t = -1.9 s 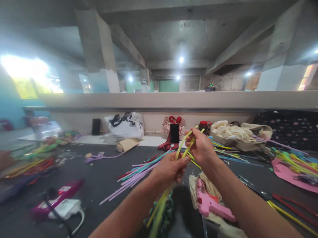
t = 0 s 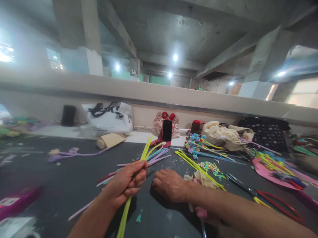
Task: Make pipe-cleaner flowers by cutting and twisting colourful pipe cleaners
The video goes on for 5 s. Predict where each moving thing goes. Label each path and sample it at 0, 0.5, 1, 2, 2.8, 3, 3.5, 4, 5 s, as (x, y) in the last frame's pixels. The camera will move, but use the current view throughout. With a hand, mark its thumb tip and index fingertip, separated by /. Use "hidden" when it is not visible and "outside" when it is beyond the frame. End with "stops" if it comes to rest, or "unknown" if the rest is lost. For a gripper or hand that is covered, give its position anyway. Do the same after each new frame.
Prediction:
bunch of yellow-green pipe cleaners: (133, 186) (130, 186) (132, 185) (155, 193) (159, 197) (155, 198) (143, 197) (141, 195) (144, 194)
left hand: (145, 163)/(147, 168) (141, 161)/(144, 166) (144, 161)/(146, 167) (168, 179)/(167, 189) (175, 174)/(177, 182) (170, 171)/(172, 174) (152, 157)/(153, 157) (147, 153)/(149, 152) (148, 154)/(152, 153)
right hand: (154, 190)/(157, 188) (138, 218)/(143, 212) (155, 193)/(157, 187) (170, 166)/(167, 168) (173, 166)/(167, 160) (178, 159)/(172, 156) (168, 204)/(159, 195) (154, 214)/(153, 219) (150, 222)/(149, 227)

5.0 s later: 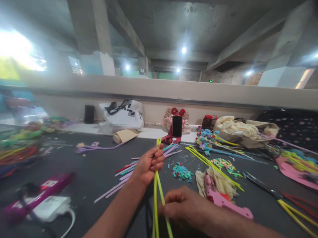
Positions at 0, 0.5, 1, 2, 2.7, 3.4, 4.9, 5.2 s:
bunch of yellow-green pipe cleaners: (157, 185) (148, 181) (162, 186) (164, 185) (162, 189) (155, 180) (159, 185) (164, 185)
left hand: (159, 148)/(162, 147) (151, 147)/(151, 144) (174, 161)/(177, 162) (177, 163)/(181, 170) (179, 162)/(180, 172) (169, 155)/(169, 159) (174, 165)/(176, 168) (179, 168)/(180, 173)
right hand: (163, 211)/(162, 216) (196, 211)/(197, 217) unknown

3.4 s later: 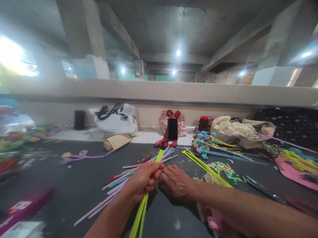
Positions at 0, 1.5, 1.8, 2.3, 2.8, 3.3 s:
bunch of yellow-green pipe cleaners: (147, 194) (151, 199) (157, 198) (158, 199) (159, 200) (164, 199)
left hand: (162, 163)/(163, 167) (168, 174)/(171, 178) (174, 177)/(175, 183) (176, 180)/(178, 187) (177, 181)/(178, 190) (178, 177)/(178, 191)
right hand: (162, 187)/(162, 183) (177, 169)/(178, 170) (176, 170)/(170, 168) (175, 170)/(172, 175) (175, 168)/(172, 169) (179, 175)/(179, 178)

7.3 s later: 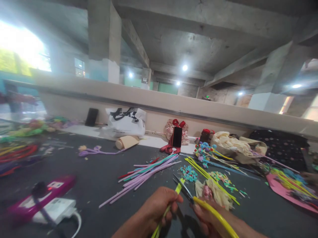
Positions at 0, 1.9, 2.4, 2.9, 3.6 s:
bunch of yellow-green pipe cleaners: (167, 210) (162, 219) (160, 224) (160, 227) (167, 215)
scissors with red and yellow handles: (193, 200) hidden hidden (186, 207) (190, 175)
left hand: (177, 197)/(182, 201) (173, 198)/(177, 200) (173, 202)/(177, 204) (173, 202)/(177, 204) (181, 190)/(180, 184)

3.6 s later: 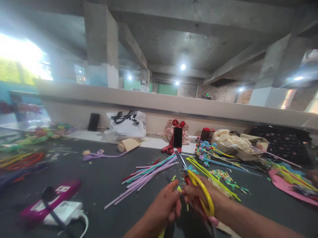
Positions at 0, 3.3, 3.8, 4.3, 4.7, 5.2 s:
bunch of yellow-green pipe cleaners: (169, 213) (162, 223) (162, 222) (160, 224) (160, 228) (160, 229)
scissors with red and yellow handles: (189, 175) (183, 206) (183, 209) (184, 212) (185, 212) hidden
left hand: (181, 189)/(181, 184) (171, 211)/(176, 210) (172, 205)/(174, 207) (173, 211)/(174, 212) (174, 212)/(175, 211) (174, 210)/(177, 209)
right hand: (184, 188)/(183, 184) (188, 217)/(194, 230) unknown

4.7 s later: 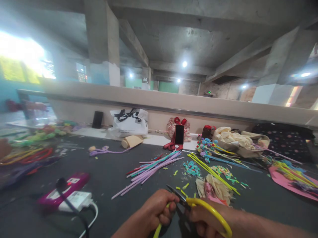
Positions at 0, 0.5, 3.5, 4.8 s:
bunch of yellow-green pipe cleaners: (163, 217) (163, 218) (170, 216) (168, 222)
scissors with red and yellow handles: (186, 203) hidden (190, 208) (191, 216)
left hand: (176, 203)/(177, 203) (176, 201)/(179, 201) (180, 208)/(181, 217) (178, 208)/(179, 216)

